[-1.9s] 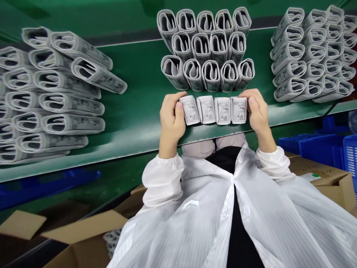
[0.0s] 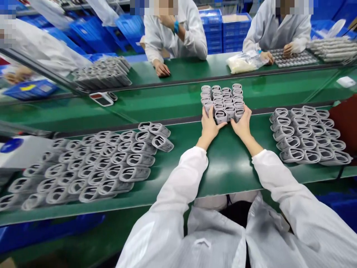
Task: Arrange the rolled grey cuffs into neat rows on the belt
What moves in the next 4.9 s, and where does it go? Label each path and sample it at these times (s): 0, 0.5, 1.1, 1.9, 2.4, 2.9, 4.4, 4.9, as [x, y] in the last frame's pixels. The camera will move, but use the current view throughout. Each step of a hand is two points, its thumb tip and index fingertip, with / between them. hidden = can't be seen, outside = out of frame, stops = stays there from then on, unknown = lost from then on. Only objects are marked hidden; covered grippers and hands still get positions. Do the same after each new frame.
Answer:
bunch of rolled grey cuffs: [223, 103] [212, 90] [211, 101] [132, 85] stops
bunch of rolled grey cuffs: [308, 136] [308, 136] [308, 136] [308, 136] [306, 137] [268, 142] [219, 151] [219, 161]
left hand: [225, 123]/[212, 106] [217, 104]/[204, 97] [221, 106]/[221, 101] [224, 108]/[223, 105] [229, 112]/[227, 103] [239, 109]/[237, 109] [228, 133]/[227, 128] [226, 150]/[233, 138]
right hand: [232, 120]/[243, 103] [225, 103]/[237, 89] [222, 107]/[227, 97] [219, 122]/[216, 111] [306, 110]/[314, 109] [275, 124]/[278, 117] [216, 181]/[207, 160] [221, 201]/[212, 181]

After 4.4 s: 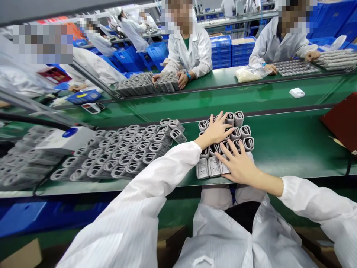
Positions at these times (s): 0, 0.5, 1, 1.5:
bunch of rolled grey cuffs: [224, 144] [224, 155] stops
left hand: [233, 130]/[233, 127] [231, 147]/[238, 136] [223, 124]/[221, 115] [225, 134]/[224, 125]
right hand: [221, 174]/[213, 153] [225, 194]/[217, 172] [224, 192]/[219, 168] [224, 188]/[219, 165]

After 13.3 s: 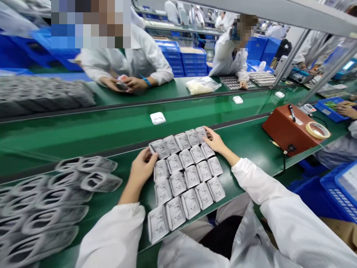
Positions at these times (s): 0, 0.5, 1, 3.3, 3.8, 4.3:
bunch of rolled grey cuffs: [184, 177] [183, 175] [184, 179] [192, 170] stops
small yellow finger cot: hidden hidden hidden hidden outside [304, 171]

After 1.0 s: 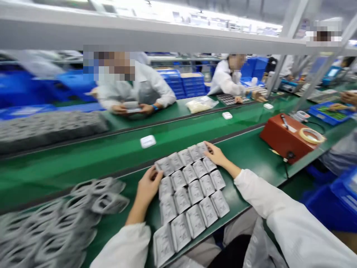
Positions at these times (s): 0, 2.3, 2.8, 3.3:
bunch of rolled grey cuffs: [188, 195] [195, 184] stops
small yellow finger cot: hidden hidden outside [306, 176]

